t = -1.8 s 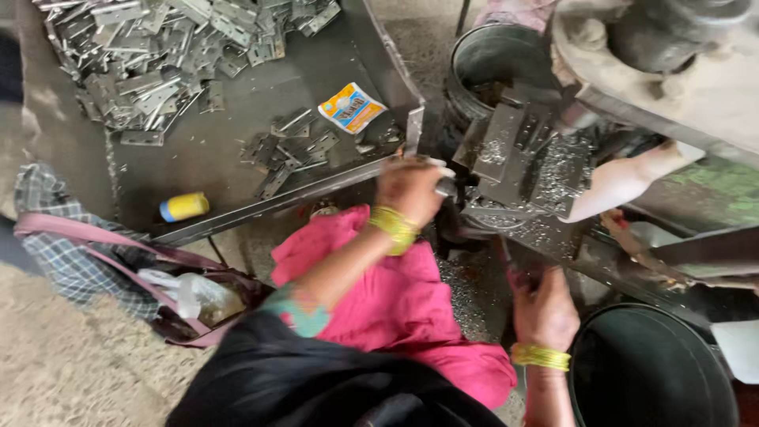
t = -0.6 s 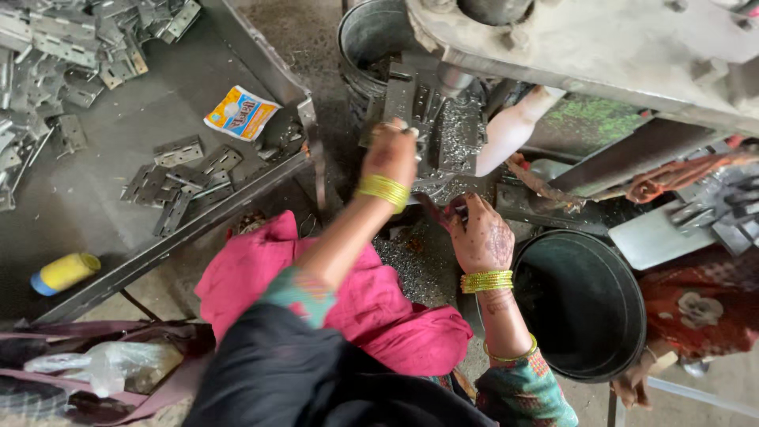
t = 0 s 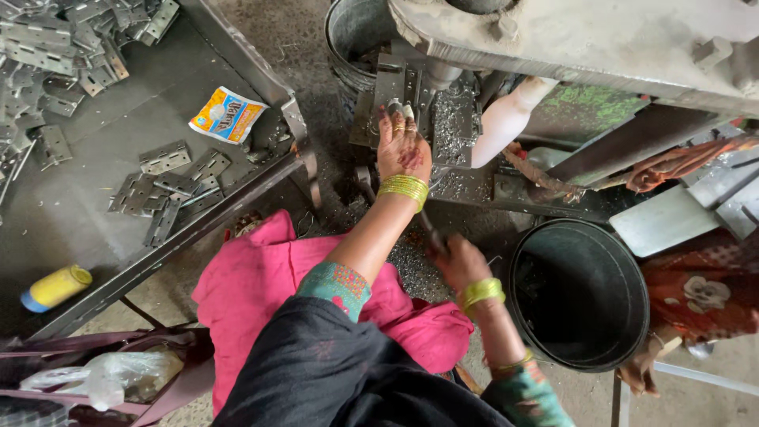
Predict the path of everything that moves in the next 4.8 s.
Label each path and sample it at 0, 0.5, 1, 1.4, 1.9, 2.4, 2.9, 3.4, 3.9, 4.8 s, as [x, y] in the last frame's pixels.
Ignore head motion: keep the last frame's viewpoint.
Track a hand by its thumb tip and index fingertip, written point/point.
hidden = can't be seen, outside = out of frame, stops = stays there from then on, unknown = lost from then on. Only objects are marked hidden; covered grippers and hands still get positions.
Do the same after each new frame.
metal press lever handle: [432, 234] [430, 238] [432, 237] [430, 233] [429, 232] [428, 242] [428, 245] [425, 244] [442, 223] [432, 215]
steel hinges: [401, 104] [401, 106] [401, 106] [401, 105] [401, 87] [404, 73] [401, 72] [401, 72] hidden hidden
left hand: [382, 126]/[389, 102] [398, 129]/[393, 109] [410, 145]/[407, 123] [406, 140]/[403, 114] [406, 124]/[402, 100] [410, 119]/[406, 100] [408, 119]/[410, 98] [404, 114]/[408, 88] [402, 184]/[408, 167] [411, 145]/[408, 128]
right hand: [432, 252]/[448, 249] [433, 257]/[446, 259] [431, 255]/[446, 260] [433, 255]/[447, 256] [433, 257]/[448, 261] [426, 257]/[443, 263] [424, 260]/[439, 263] [418, 266]/[432, 269] [461, 212]/[475, 196] [451, 225]/[464, 209]

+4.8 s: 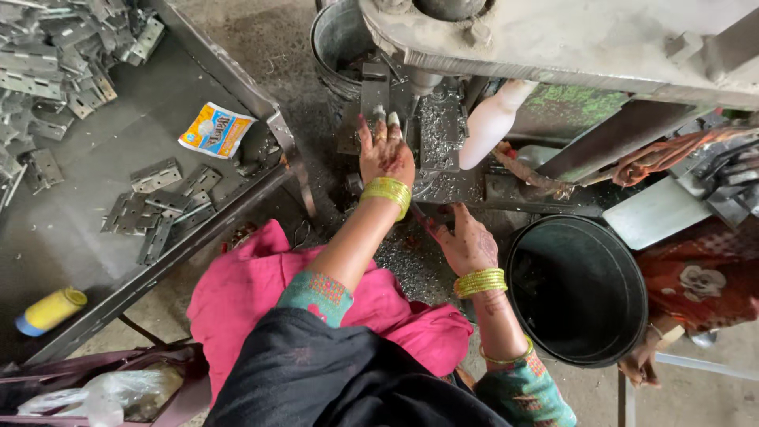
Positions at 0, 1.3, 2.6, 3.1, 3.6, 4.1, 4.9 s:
metal press lever handle: [423, 219] [424, 251] [423, 249] [425, 249] [436, 214] [431, 210] [452, 200]
steel hinges: hidden hidden [160, 175] [160, 175] [168, 152] [164, 162] [410, 145]
left hand: [399, 152]/[395, 134] [407, 152]/[404, 134] [398, 144]/[394, 125] [398, 127]/[395, 102] [192, 158]/[179, 142] [168, 170]/[153, 158] [389, 168]/[397, 148]
right hand: [443, 229]/[454, 212] [423, 267]/[437, 268] [420, 263]/[434, 270] [424, 269]/[434, 272] [459, 187]/[466, 186] [448, 193]/[457, 191] [424, 200]/[437, 160]

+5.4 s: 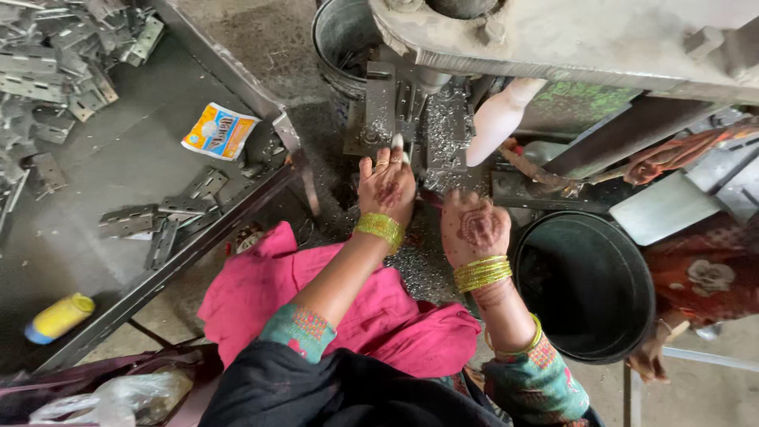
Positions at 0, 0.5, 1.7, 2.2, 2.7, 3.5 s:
metal press lever handle: [434, 200] [430, 252] [434, 238] [433, 227] [438, 223] [427, 220]
steel hinges: [401, 142] [401, 111] [394, 89] hidden hidden hidden
left hand: [407, 171]/[406, 160] [383, 124]/[378, 119] [403, 128]/[401, 101] [406, 144]/[403, 124] [432, 152]/[432, 143] [405, 141]/[402, 118]
right hand: [455, 211]/[458, 205] [425, 266]/[444, 273] [434, 262]/[452, 267] [444, 242]/[463, 223] [452, 224]/[459, 209] [441, 243]/[456, 233]

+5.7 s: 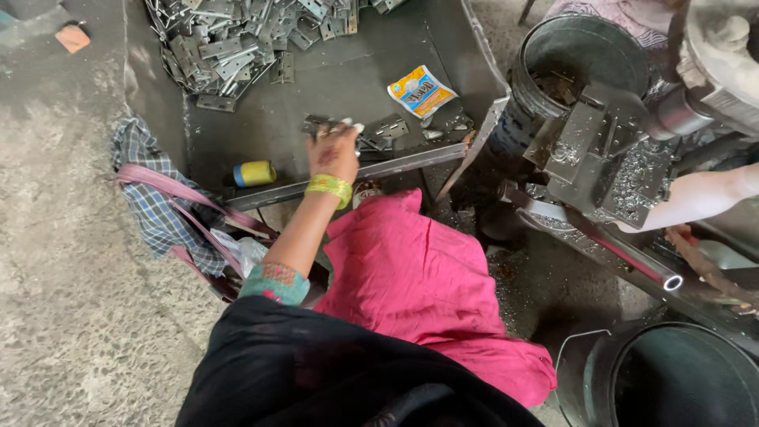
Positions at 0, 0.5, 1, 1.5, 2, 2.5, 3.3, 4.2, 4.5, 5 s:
metal press lever handle: [611, 243] [611, 243] [611, 243] [611, 243] [595, 239] [557, 263] [535, 286] [536, 284] [530, 289] [574, 255]
steel hinges: [344, 130] [370, 136] [432, 142] [508, 229] [582, 167] [585, 151] [582, 138] hidden hidden hidden
left hand: [348, 148]/[357, 129] [363, 145]/[370, 126] [419, 156]/[427, 122] [501, 235]/[503, 219] [574, 185]/[575, 162] [568, 178]/[574, 158] [571, 169]/[575, 154] [571, 167]/[583, 149] [582, 159]/[587, 138] [551, 213]/[564, 199]

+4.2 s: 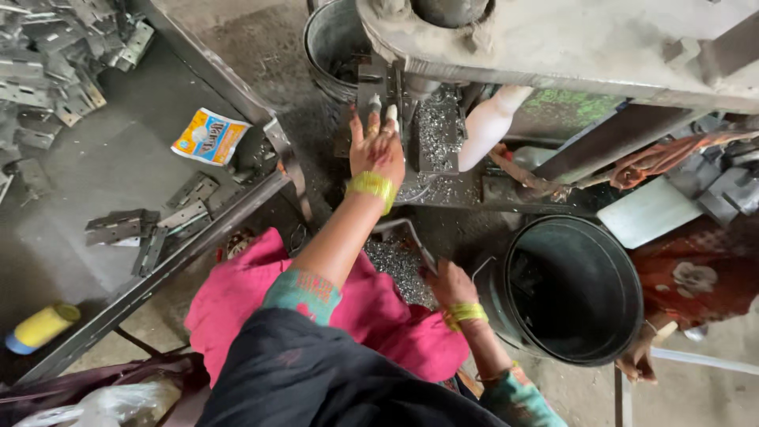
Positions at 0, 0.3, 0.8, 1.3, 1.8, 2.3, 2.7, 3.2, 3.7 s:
metal press lever handle: [423, 250] [422, 256] [425, 220] [425, 224] [423, 249] [423, 249] [426, 238] [429, 231] [428, 214]
left hand: [388, 142]/[391, 121] [396, 129]/[392, 108] [392, 191]/[396, 173] [400, 162]/[397, 156] [397, 142]/[394, 119] [396, 135]/[392, 113] [397, 134]/[394, 108] [364, 167]/[361, 143] [188, 212]/[175, 188]
right hand: [424, 269]/[440, 271] [418, 274]/[433, 273] [443, 220]/[456, 195] [441, 224]/[453, 204] [425, 265]/[439, 264] [427, 268]/[442, 269] [430, 263]/[445, 263] [441, 250]/[458, 244] [445, 205]/[457, 196]

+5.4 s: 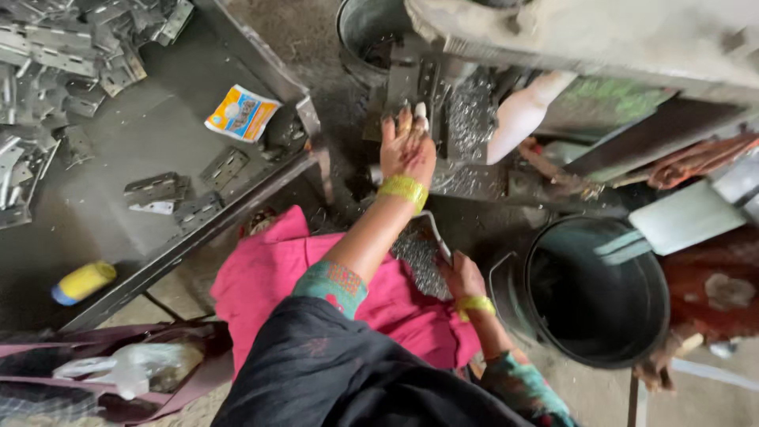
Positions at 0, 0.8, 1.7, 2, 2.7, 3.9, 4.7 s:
metal press lever handle: [440, 242] [441, 244] [454, 210] [448, 209] [441, 246] stops
steel hinges: [417, 109] [417, 81] hidden hidden hidden hidden hidden
left hand: [397, 118]/[407, 101] [424, 116]/[424, 97] [459, 131]/[456, 128] [417, 164]/[419, 140] [426, 136]/[422, 112] [425, 108]/[417, 90] [426, 110]/[423, 85]
right hand: [435, 262]/[452, 270] [442, 262]/[456, 264] [466, 203]/[478, 187] [466, 206]/[473, 192] [440, 259]/[453, 262] [445, 255]/[460, 257] [441, 257]/[454, 256]

